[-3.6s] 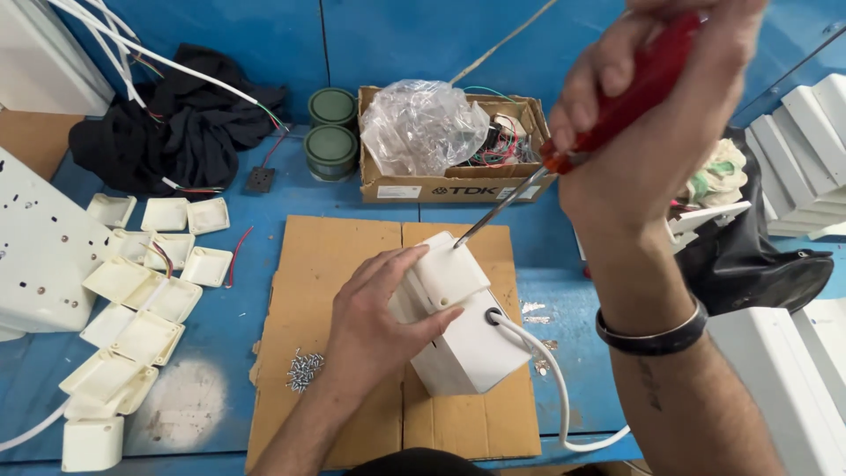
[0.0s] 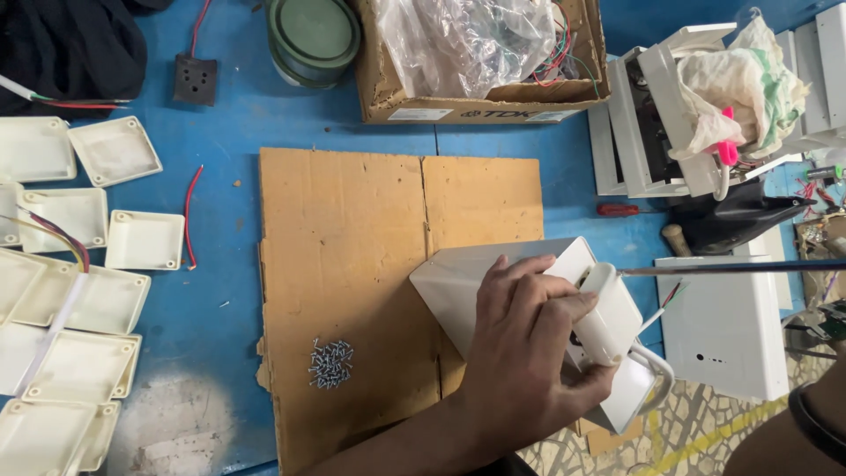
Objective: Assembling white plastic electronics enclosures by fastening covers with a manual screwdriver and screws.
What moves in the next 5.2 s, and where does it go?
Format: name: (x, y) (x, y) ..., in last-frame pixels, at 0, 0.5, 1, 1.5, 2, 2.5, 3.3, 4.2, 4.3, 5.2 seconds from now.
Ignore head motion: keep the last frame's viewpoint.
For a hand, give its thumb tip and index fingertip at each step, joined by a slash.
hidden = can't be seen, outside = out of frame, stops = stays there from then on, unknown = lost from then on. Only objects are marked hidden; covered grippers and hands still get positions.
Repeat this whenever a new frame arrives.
red-handled long screwdriver: hidden hidden (843, 218) outside outside outside outside outside outside outside
white enclosure with cover and cable: (542, 324) (553, 332) (614, 359) (658, 401) (655, 399) (673, 410) (671, 398) (669, 404) (675, 403) (633, 404)
left hand: (606, 366)/(586, 299) (602, 376)/(582, 304) (621, 379)/(615, 312) (645, 401)/(649, 341) (650, 403)/(650, 344) (666, 415)/(655, 353) (656, 402)/(660, 342) (653, 400)/(665, 343) (658, 407)/(660, 336) (341, 344)/(331, 343)

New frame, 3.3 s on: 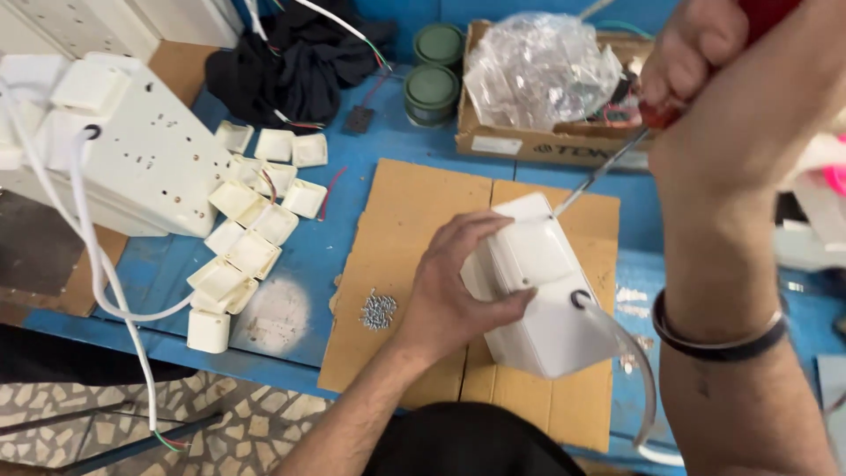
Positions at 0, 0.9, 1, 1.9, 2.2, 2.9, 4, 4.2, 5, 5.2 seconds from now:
red-handled long screwdriver: (661, 115) (641, 112) (657, 96) (661, 138) (714, 151) (594, 279) hidden hidden (588, 267) (563, 236)
white enclosure with cover and cable: (539, 294) (531, 294) (535, 293) (489, 280) stops
small silver screw: hidden hidden hidden hidden hidden (430, 292) (452, 297) (457, 298) (460, 263) (437, 253)
left hand: (524, 294)/(506, 223) (520, 291)/(496, 215) (522, 297)/(496, 210) (372, 280)/(366, 277) (370, 275)/(364, 276) (418, 298)/(429, 288) (456, 306)/(437, 245) (458, 318)/(459, 283) (398, 284)/(394, 262) (463, 291)/(439, 212)
right hand: outside/(725, 79) outside/(718, 60) outside/(727, 57) outside/(740, 100) outside/(773, 167) outside/(755, 278) unknown

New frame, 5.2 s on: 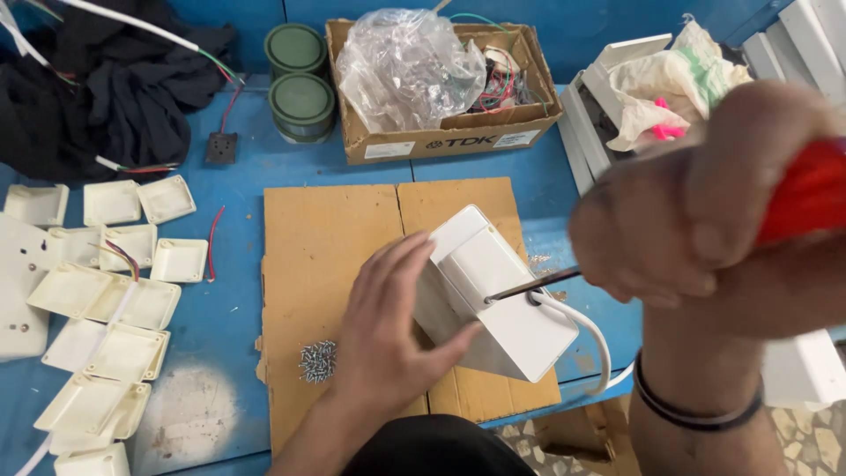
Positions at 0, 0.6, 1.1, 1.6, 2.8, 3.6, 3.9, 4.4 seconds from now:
red-handled long screwdriver: (634, 254) (638, 226) (634, 266) (640, 263) (673, 278) (803, 270) (796, 233) (771, 232)
white enclosure with cover and cable: (486, 294) (509, 289) (504, 306) (503, 291) (508, 301) (534, 319) (546, 312) (539, 308)
small silver screw: (488, 300) (533, 309) hidden hidden hidden (722, 382) (755, 363) (703, 344)
left hand: (462, 316)/(419, 243) (501, 291)/(477, 229) (523, 288)/(520, 270) (517, 289)/(515, 267) (520, 289)/(519, 269) (517, 226)/(515, 230) (521, 229)/(524, 236) (513, 221)/(510, 226)
right hand: outside/(733, 227) outside/(691, 118) outside/(809, 191) outside/(761, 199) outside/(738, 177) outside/(801, 240) outside/(746, 221) outside/(816, 195)

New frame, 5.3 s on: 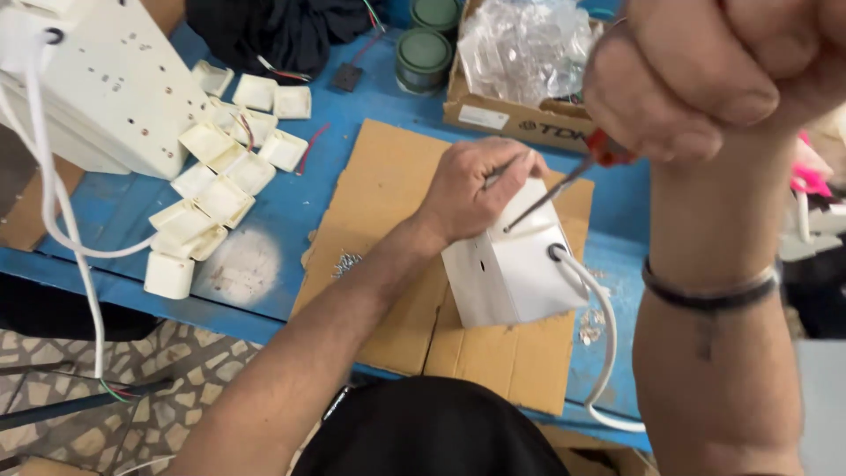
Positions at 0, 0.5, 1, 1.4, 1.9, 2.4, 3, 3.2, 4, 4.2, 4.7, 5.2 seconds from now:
red-handled long screwdriver: (608, 147) (601, 175) (586, 187) (577, 184) (598, 236) (582, 234) (634, 154) (682, 148) (579, 241) (589, 229) (624, 144) (600, 163)
white enclosure with cover and cable: (510, 258) (515, 269) (497, 285) (481, 286) (500, 309) (500, 321) (498, 301) (520, 303) (497, 301) (498, 302) (490, 347) (522, 335)
small silver screw: (506, 230) (507, 234) (500, 239) (510, 239) (499, 247) (484, 243) hidden hidden (496, 247) (500, 247) hidden hidden
left hand: (526, 162)/(533, 170) (535, 165)/(542, 179) (521, 176)/(528, 187) (514, 175)/(521, 188) (520, 185)/(529, 195) (514, 193)/(522, 198) (490, 184)/(489, 191) (493, 192)/(483, 207) (516, 186)/(526, 196) (521, 187)/(528, 196) outside/(822, 26) outside/(754, 65)
right hand: outside/(776, 69) (728, 43)/(726, 115) (645, 37)/(657, 111) (655, 55)/(635, 149) outside/(716, 115) outside/(641, 108) (597, 14)/(597, 122) (642, 75)/(583, 152) outside/(701, 150) outside/(704, 123) (492, 221)/(517, 172) (529, 172)/(544, 141)

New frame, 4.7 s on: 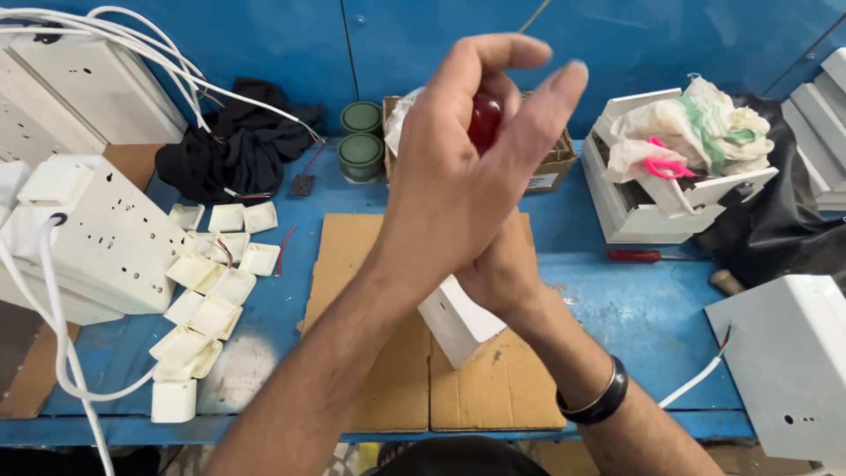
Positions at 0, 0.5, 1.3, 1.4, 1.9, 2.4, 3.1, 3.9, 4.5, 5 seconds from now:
red-handled long screwdriver: (481, 145) (478, 161) (479, 211) (466, 228) (477, 171) (466, 120) (450, 121) (465, 132) (502, 116) (487, 108)
white enclosure with cover and cable: (463, 311) (481, 293) (484, 297) (474, 298) (472, 282) (465, 270) (451, 286) (448, 295) (487, 283) (480, 282)
left hand: (559, 88)/(526, 69) outside/(507, 91) (530, 61)/(519, 143) (513, 74)/(504, 163) (483, 86)/(474, 183) outside/(468, 87) (476, 2)/(486, 99) (486, 156)/(461, 205) (493, 213)/(481, 188) (478, 190)/(479, 192)
right hand: (435, 223)/(439, 186) (449, 185)/(453, 165) (448, 225)/(439, 218) (437, 247)/(436, 243) (462, 288)/(477, 263) (457, 292)/(469, 275) (445, 292)/(453, 278) outside outside/(502, 42) outside/(510, 57)

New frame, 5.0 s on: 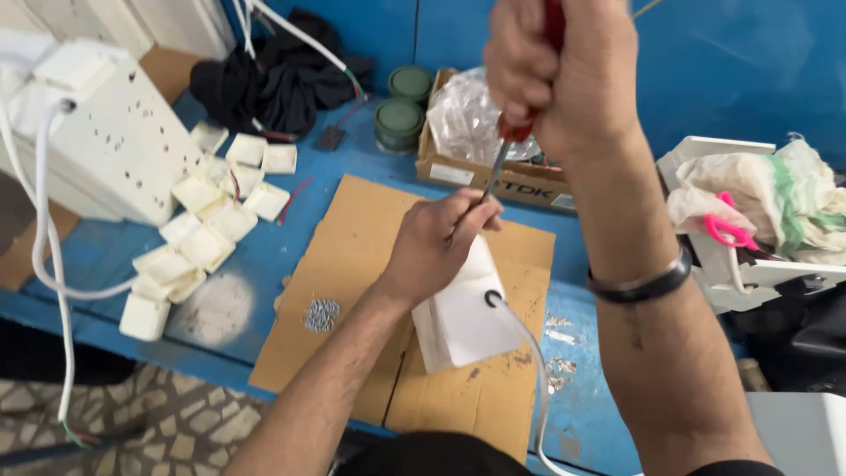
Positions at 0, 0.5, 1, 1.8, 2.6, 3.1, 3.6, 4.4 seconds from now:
red-handled long screwdriver: (516, 128) (513, 111) (524, 144) (534, 134) (535, 142) (539, 135) (542, 132) (543, 82)
white enclosure with cover and cable: (465, 307) (452, 300) (474, 303) stops
right hand: outside/(558, 76) outside/(574, 42) (563, 5)/(570, 87) outside/(554, 45) outside/(578, 66) outside/(579, 73) outside/(566, 47) outside/(533, 27)

